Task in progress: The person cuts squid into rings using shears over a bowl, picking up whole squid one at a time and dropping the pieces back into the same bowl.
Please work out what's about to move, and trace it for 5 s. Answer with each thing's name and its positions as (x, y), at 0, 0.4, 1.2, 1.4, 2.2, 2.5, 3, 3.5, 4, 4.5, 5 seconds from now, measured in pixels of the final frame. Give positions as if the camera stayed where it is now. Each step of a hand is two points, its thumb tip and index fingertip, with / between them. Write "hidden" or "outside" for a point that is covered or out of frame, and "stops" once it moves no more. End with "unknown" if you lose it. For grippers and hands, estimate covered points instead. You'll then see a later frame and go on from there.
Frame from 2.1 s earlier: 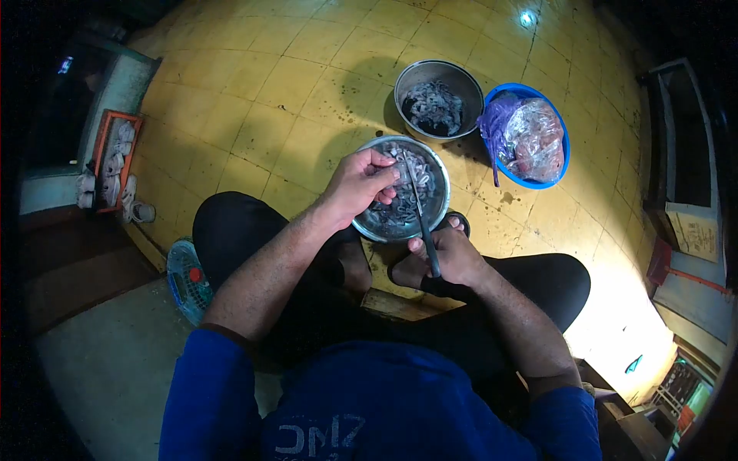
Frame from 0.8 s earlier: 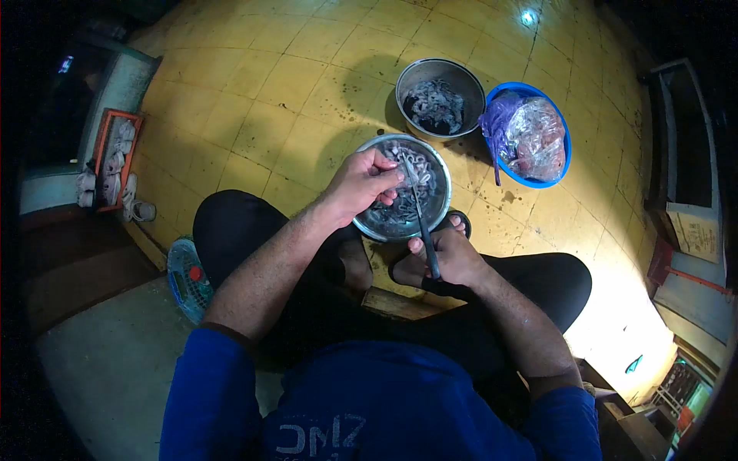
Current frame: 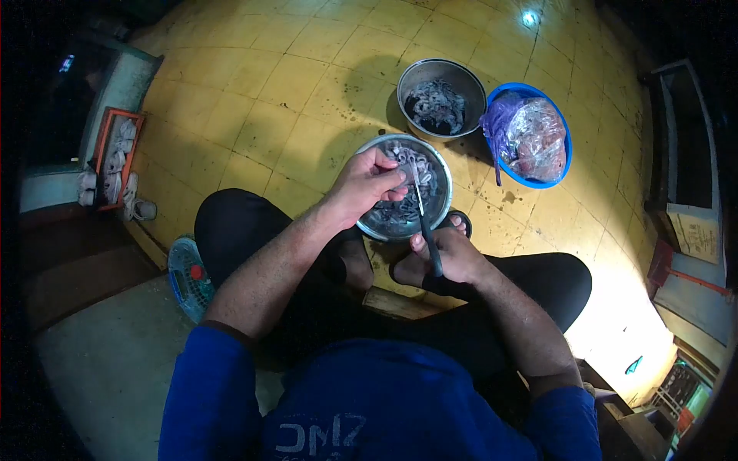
black-handled shears: (424, 224) (423, 220) (437, 211) (427, 218) (422, 221) (425, 220) (424, 223) (424, 223) (430, 211) (422, 222) (424, 223)
small grey squid tube: (407, 175) (407, 185) (409, 176) (402, 166) (405, 183) (410, 192) (405, 168) (406, 175) (413, 187) (408, 176) (413, 186)
left hand: (401, 170)/(394, 162) (404, 180)/(400, 173) (401, 174)/(401, 168) (396, 164)/(392, 156) (402, 180)/(398, 175) (406, 190)/(404, 185) (396, 164)/(393, 157) (399, 169)/(395, 163) (409, 182)/(407, 178) (403, 173)/(401, 167) (407, 183)/(402, 180)
right hand: (412, 236)/(431, 258) (411, 237)/(434, 262) (423, 220)/(440, 251) (416, 232)/(433, 253) (411, 240)/(435, 260) (413, 235)/(436, 259) (411, 237)/(429, 256) (411, 238)/(432, 260) (417, 227)/(435, 252) (411, 237)/(429, 257) (410, 239)/(434, 257)

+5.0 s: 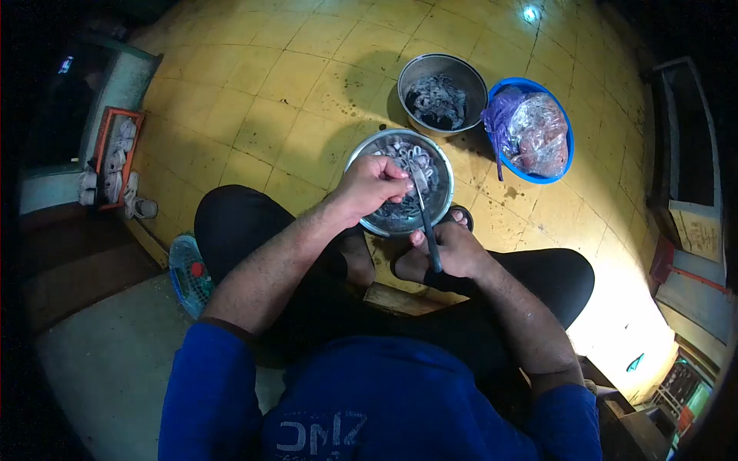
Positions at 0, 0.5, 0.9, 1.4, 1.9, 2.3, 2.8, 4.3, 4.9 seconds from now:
black-handled shears: (426, 218) (450, 197) (455, 197) (444, 202) (446, 200) (455, 184) (456, 185) (431, 209) (425, 215)
small grey squid tube: hidden hidden hidden hidden (387, 176) (419, 203) (412, 163) (403, 162) (406, 168)
left hand: (408, 178)/(403, 175) (394, 172)/(397, 170) (388, 210)/(386, 207) (387, 197)/(381, 190) (370, 176)/(364, 173) (401, 206)/(405, 199) (411, 166)/(414, 161) (398, 160)/(392, 155) (403, 166)/(395, 160)
right hand: (412, 234)/(436, 252) (435, 216)/(459, 229) (443, 216)/(473, 228) (433, 220)/(465, 227) (436, 222)/(466, 229) (429, 214)/(434, 214) (427, 208)/(434, 213) (417, 224)/(437, 249) (410, 231)/(434, 253)

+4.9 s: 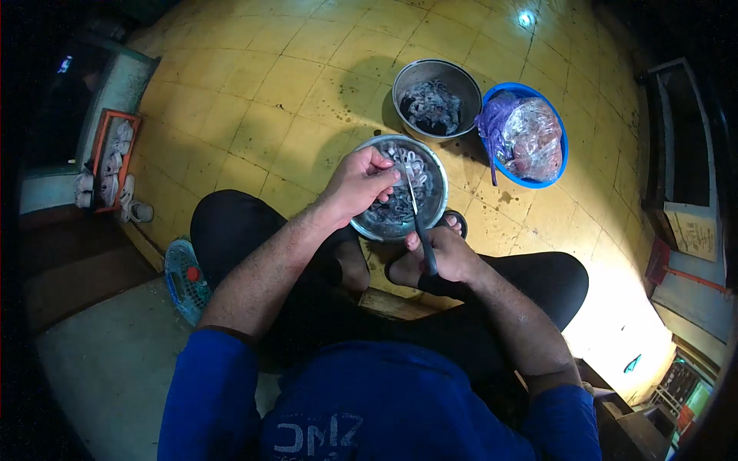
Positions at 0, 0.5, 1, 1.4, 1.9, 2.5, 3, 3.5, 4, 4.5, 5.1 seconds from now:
small grey squid tube: (400, 174) (401, 188) (397, 172) (399, 177) (401, 181) (398, 167) (398, 173) (405, 191) (393, 163) (398, 170) (398, 173)
left hand: (397, 171)/(389, 166) (400, 184)/(395, 180) (393, 169)/(386, 161) (395, 172)/(387, 168) (398, 178)/(393, 174) (392, 166)/(389, 159) (395, 170)/(388, 165) (402, 186)/(399, 182) (390, 160)/(385, 156) (393, 166)/(388, 163) (395, 168)/(389, 166)

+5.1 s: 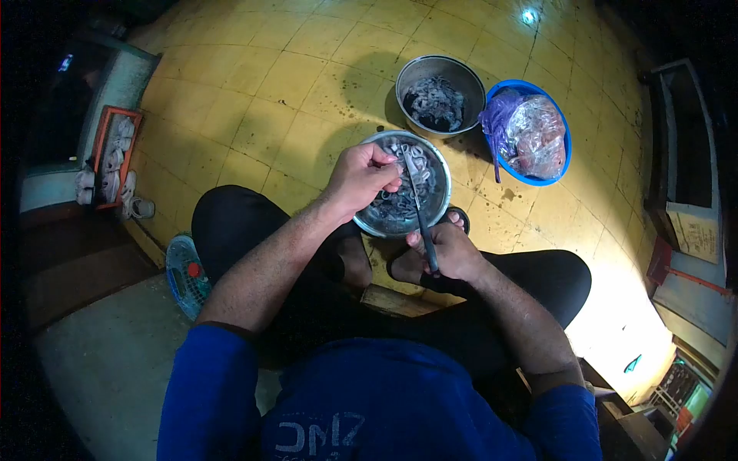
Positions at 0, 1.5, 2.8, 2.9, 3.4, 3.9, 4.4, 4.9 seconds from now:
black-handled shears: (421, 218) (419, 219) (457, 194) (455, 194) (454, 197) (450, 196) (441, 198) (431, 207)
small grey squid tube: hidden hidden hidden hidden (393, 175) (393, 166) (393, 155) (406, 168)
left hand: (399, 164)/(392, 162) (397, 167)/(392, 163) (399, 199)/(394, 191) (403, 198)/(398, 191) (395, 177)/(392, 169) (377, 145)/(398, 142) (398, 159)/(407, 146) (406, 168)/(398, 159)
right hand: (408, 234)/(430, 254) (408, 236)/(433, 256) (447, 214)/(476, 225) (443, 217)/(474, 225) (443, 217)/(470, 224) (437, 218)/(458, 231) (428, 216)/(445, 236) (422, 223)/(431, 242)

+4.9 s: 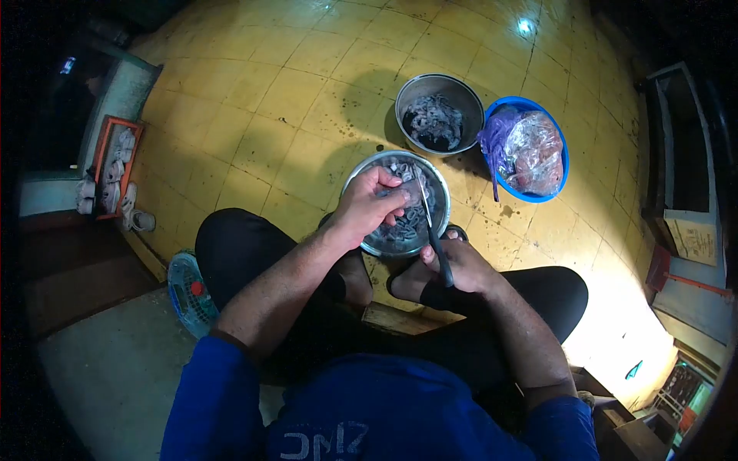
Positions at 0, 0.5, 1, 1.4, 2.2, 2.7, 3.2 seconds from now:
small grey squid tube: (407, 192) (405, 204) (401, 191) (404, 197) (403, 194) (408, 207) (406, 196)
right hand: (422, 248)/(431, 263) (416, 256)/(437, 274) (422, 247)/(439, 275) (417, 252)/(437, 275) (415, 256)/(437, 276) (417, 254)/(442, 276) (415, 256)/(433, 276)

